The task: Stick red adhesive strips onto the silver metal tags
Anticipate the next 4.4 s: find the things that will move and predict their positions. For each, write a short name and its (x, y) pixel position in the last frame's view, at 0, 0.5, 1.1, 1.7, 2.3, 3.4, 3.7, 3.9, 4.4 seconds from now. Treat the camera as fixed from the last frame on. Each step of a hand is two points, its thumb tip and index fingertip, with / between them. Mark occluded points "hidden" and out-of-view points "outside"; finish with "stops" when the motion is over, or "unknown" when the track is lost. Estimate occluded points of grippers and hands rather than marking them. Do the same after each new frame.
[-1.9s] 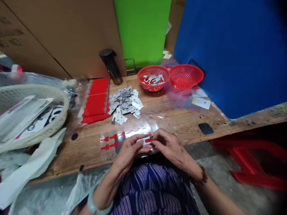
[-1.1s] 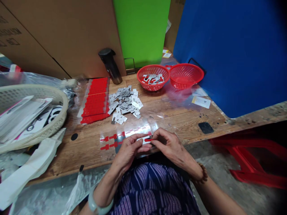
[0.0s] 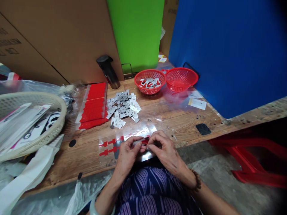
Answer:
silver metal tag: (141, 142) (141, 143) (141, 143) (139, 140) (135, 137) hidden hidden hidden hidden
red adhesive strip: (145, 142) (146, 143) (146, 143) (144, 139) (139, 139) hidden hidden hidden hidden
left hand: (145, 142)/(142, 139) (146, 145)/(144, 140) (146, 144)/(143, 140) (143, 141)/(140, 137) (139, 138)/(138, 134) (133, 141)/(135, 135) (140, 141)/(145, 138) (142, 139)/(147, 138) (137, 136)/(140, 132)
right hand: (150, 144)/(150, 147) (152, 142)/(150, 143) (152, 141)/(149, 142) (147, 138)/(146, 137) (139, 132)/(142, 136) (145, 87)/(144, 92) (135, 111)/(135, 109) (136, 112)/(136, 110) (138, 108)/(138, 112)

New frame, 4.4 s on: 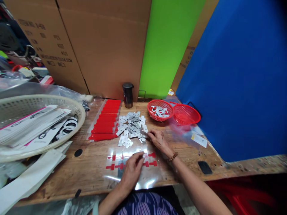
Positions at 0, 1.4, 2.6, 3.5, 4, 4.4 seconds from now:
silver metal tag: hidden (138, 153) (142, 149) (146, 157) (145, 161) (145, 161)
red adhesive strip: (152, 155) (152, 155) (151, 157) (151, 159) stops
left hand: (145, 161)/(148, 158) (140, 154)/(137, 151) (142, 151)/(141, 148) (145, 157)/(144, 155) (147, 159)/(147, 157) (149, 158)/(147, 157)
right hand: (148, 133)/(147, 137) (158, 155)/(155, 155) (156, 158)/(155, 161) (156, 158)/(157, 160) (153, 160)/(154, 163) (154, 159)/(154, 162)

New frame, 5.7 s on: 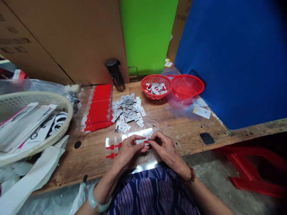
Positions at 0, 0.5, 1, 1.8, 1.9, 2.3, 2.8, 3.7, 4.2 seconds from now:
right hand: (151, 140)/(152, 143) (151, 141)/(152, 143) (150, 142)/(150, 144) (150, 139)/(149, 139) (150, 138)/(149, 139) (151, 138)/(149, 139) (154, 139)/(152, 137) (145, 146)/(146, 141) (146, 141)/(146, 140)

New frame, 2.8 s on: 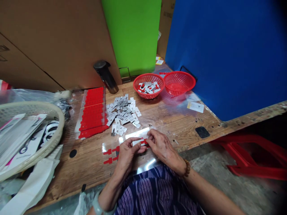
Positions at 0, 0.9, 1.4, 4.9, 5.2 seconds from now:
empty red plastic basket: (179, 83) (179, 83) (179, 83) (56, 93) (59, 92)
right hand: (150, 139)/(148, 137) (141, 148)/(142, 142) (142, 142)/(142, 141) (59, 97)/(54, 94) (79, 103)/(69, 99)

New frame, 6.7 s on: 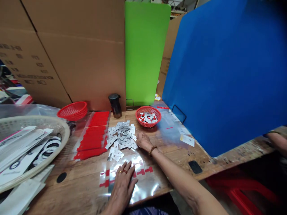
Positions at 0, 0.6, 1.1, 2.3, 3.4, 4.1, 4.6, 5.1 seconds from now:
silver metal tag: hidden (139, 156) (140, 168) (131, 165) (138, 164) (138, 164) (138, 164) (139, 167)
red adhesive strip: (149, 170) (149, 170) (149, 170) (149, 170) (148, 173) (148, 177) stops
left hand: (133, 179)/(134, 166) (133, 159)/(136, 160) (140, 169)/(139, 168) (132, 165)/(130, 163) (141, 164)/(138, 162) (141, 163)/(138, 161) (140, 163)/(138, 161) (140, 168)/(140, 163)
right hand: (135, 139)/(137, 139) (147, 155)/(142, 157) (147, 172)/(145, 165) (156, 167)/(152, 167) (152, 169)/(151, 171) (153, 175)/(151, 178) (153, 175)/(150, 179) (152, 171)/(153, 173)

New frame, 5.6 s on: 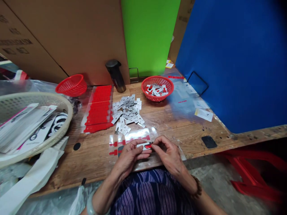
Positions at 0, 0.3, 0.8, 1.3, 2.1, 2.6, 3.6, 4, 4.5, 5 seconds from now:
right hand: (154, 145)/(154, 147) (154, 144)/(154, 147) (154, 144)/(154, 146) (154, 144)/(154, 146) (153, 143)/(153, 145) (151, 144)/(151, 148) (152, 142)/(151, 144) (156, 137)/(154, 134) (146, 148)/(146, 146) (144, 151)/(144, 144)

